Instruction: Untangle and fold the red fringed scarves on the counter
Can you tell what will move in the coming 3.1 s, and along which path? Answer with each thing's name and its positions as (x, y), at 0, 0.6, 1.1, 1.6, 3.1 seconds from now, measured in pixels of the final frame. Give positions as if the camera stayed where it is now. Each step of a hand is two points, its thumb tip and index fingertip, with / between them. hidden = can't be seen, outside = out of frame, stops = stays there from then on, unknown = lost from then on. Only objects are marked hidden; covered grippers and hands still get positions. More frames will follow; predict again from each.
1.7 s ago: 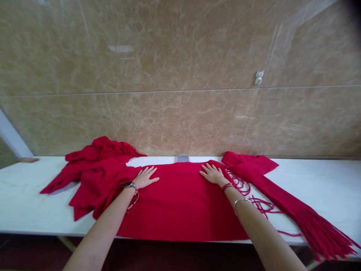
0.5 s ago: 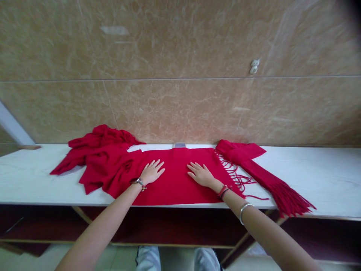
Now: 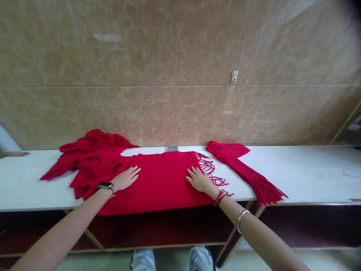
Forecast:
red fringed scarf: (151, 181) (155, 189) (158, 187) (156, 188) (157, 191)
left hand: (137, 176)/(141, 169) (167, 163)/(166, 157) (167, 163)/(164, 158) stops
right hand: (188, 177)/(188, 170) (200, 159)/(199, 158) (194, 156)/(193, 155) (196, 153)/(196, 152) (193, 157)/(191, 157)

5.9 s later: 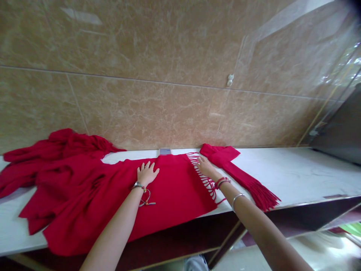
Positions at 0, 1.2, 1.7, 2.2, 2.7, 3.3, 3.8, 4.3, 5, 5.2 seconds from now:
red fringed scarf: hidden (126, 195) (126, 193) (127, 191) (127, 191) (126, 190) (128, 191) (128, 188) (129, 191) (127, 192)

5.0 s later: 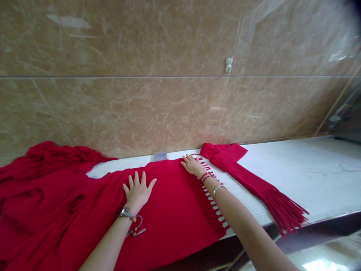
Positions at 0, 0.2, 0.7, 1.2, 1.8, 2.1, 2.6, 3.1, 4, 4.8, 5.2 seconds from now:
red fringed scarf: (116, 211) (114, 212) (128, 216) (126, 221) (132, 217) (132, 217) (130, 218) (118, 243) (126, 236) (115, 209) (113, 208)
left hand: (154, 180)/(142, 173) (151, 179)/(140, 175) (128, 172)/(131, 168) (124, 175)/(126, 169) (123, 174)/(125, 170) (122, 174)/(123, 172) (115, 176)/(115, 175) (90, 226)/(95, 224) (140, 215)/(140, 197) (137, 213)/(142, 200) (116, 220)/(140, 212)
right hand: (183, 162)/(184, 157) (184, 161)/(184, 157) (180, 164)/(179, 159) (179, 164)/(178, 160) (181, 162)/(178, 157) (181, 162)/(179, 160) (185, 161)/(183, 160) (213, 191)/(209, 194) (192, 182)/(190, 179) (185, 188)/(182, 186) (201, 200)/(189, 201)

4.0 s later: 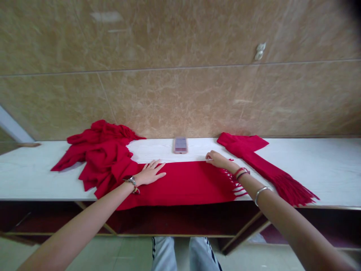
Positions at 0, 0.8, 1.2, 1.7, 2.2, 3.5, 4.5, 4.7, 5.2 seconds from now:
red fringed scarf: (155, 187) (150, 166) (149, 165) (149, 171) (148, 169) (147, 172) (146, 170) stops
left hand: (165, 174)/(165, 164) (164, 171)/(167, 165) (151, 173)/(166, 172) (150, 163)/(155, 162) (148, 182)/(156, 182) (166, 174)/(170, 172) (162, 183)/(168, 182) (167, 187)/(169, 182) (166, 178)/(172, 177)
right hand: (207, 161)/(206, 159) (201, 162)/(199, 161) (213, 172)/(203, 172) (215, 161)/(210, 162) (218, 177)/(213, 179) (223, 173)/(217, 176) (215, 173)/(211, 173) stops

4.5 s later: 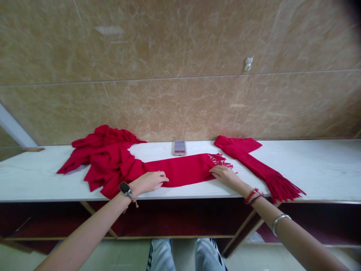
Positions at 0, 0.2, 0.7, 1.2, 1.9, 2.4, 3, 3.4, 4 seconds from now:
left hand: (163, 183)/(168, 182) (168, 186)/(170, 182) (167, 178)/(172, 178) (161, 184)/(167, 186) (187, 175)/(186, 165) (187, 179)/(187, 169) (188, 170)/(187, 162) stops
right hand: (212, 173)/(208, 173) (212, 173)/(208, 173) (211, 173)/(208, 174) (214, 175)/(207, 175) (213, 176)/(208, 175) (211, 169)/(209, 172) (222, 160)/(224, 161) (201, 156)/(203, 157) (201, 157)/(203, 157)

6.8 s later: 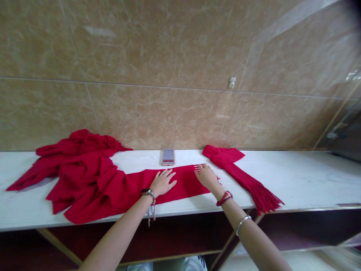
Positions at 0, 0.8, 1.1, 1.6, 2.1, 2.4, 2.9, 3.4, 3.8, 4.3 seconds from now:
left hand: (177, 181)/(176, 174) (179, 186)/(182, 178) (179, 186)/(185, 180) (192, 180)/(189, 176) (200, 193)/(201, 180) (194, 185)/(193, 177) (188, 180)/(184, 172) (185, 179)/(179, 173) (172, 175)/(167, 169) (172, 174)/(168, 169)
right hand: (197, 171)/(199, 169) (208, 177)/(211, 175) (202, 182)/(203, 181) (208, 182)/(208, 180) (208, 183)/(208, 181) (215, 182)/(218, 182) (204, 172)/(206, 170) (193, 170)/(193, 165) (194, 168)/(195, 166) (180, 187)/(177, 179)

